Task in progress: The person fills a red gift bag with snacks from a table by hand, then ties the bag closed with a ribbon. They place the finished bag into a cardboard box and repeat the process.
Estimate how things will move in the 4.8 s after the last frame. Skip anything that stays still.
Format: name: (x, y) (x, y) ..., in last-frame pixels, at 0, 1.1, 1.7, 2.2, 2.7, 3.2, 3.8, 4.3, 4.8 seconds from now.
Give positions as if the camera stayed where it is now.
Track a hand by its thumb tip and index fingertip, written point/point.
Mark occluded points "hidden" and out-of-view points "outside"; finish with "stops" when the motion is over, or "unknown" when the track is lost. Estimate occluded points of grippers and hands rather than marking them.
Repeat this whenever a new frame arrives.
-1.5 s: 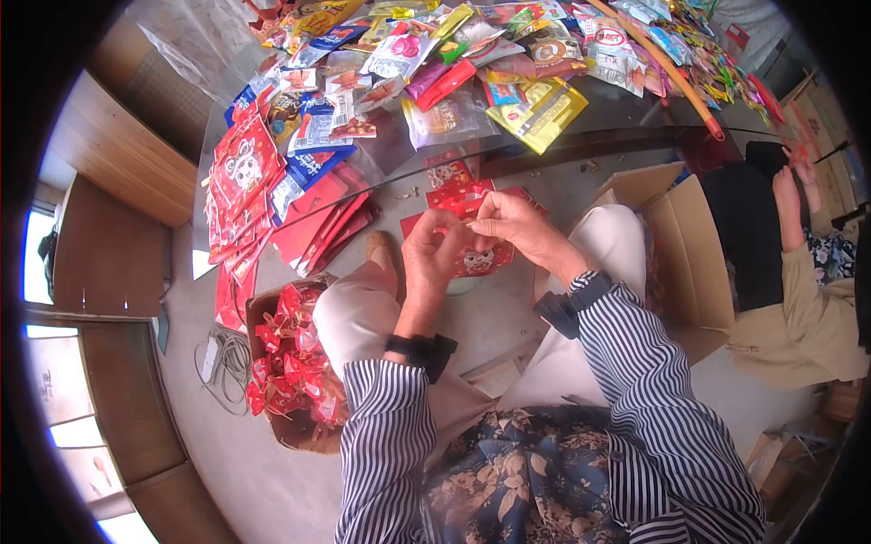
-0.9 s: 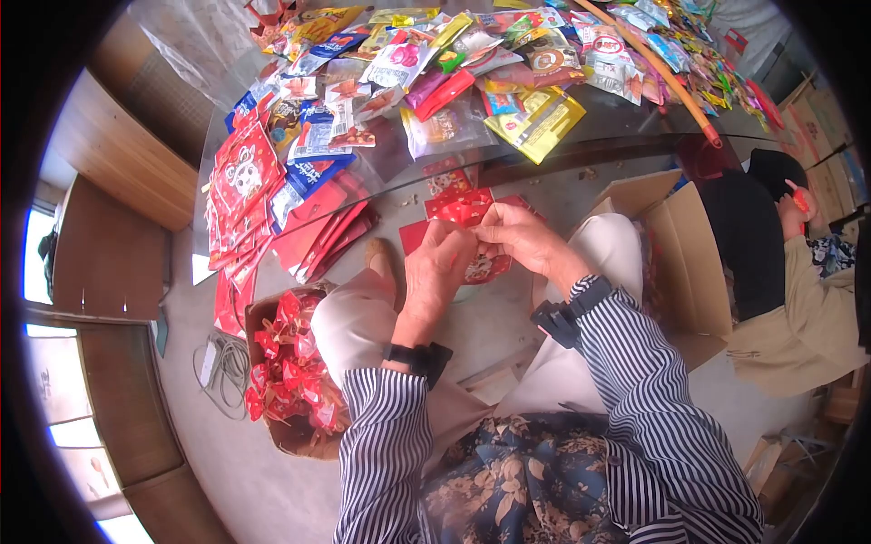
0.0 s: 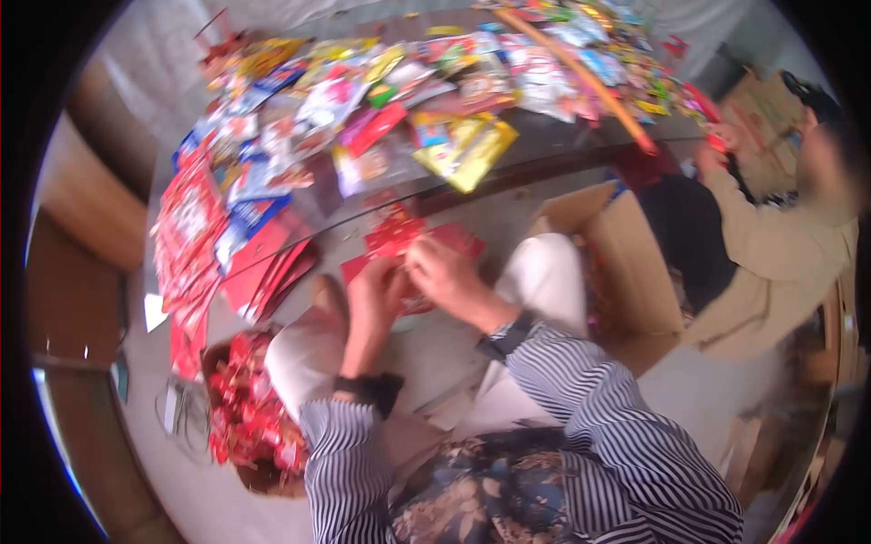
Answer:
red gift bag: (404, 261) (398, 281) (400, 271) (401, 272) (405, 269) (398, 279) (396, 276) (405, 275) (406, 272)
left hand: (402, 271)/(400, 265) (362, 262)/(370, 269) (367, 264)/(377, 266) (365, 265)/(374, 265) (371, 263)/(377, 262) (371, 267)/(375, 263) (393, 278)/(398, 270) (388, 278)/(390, 265) (394, 285)/(398, 266)
right hand: (412, 265)/(415, 261) (429, 259)/(431, 255) (411, 283)/(414, 277) (416, 266)/(421, 263) (418, 265)/(420, 260) (410, 266)/(411, 260) (406, 264)/(400, 259) (423, 264)/(429, 257) (411, 275)/(423, 266)

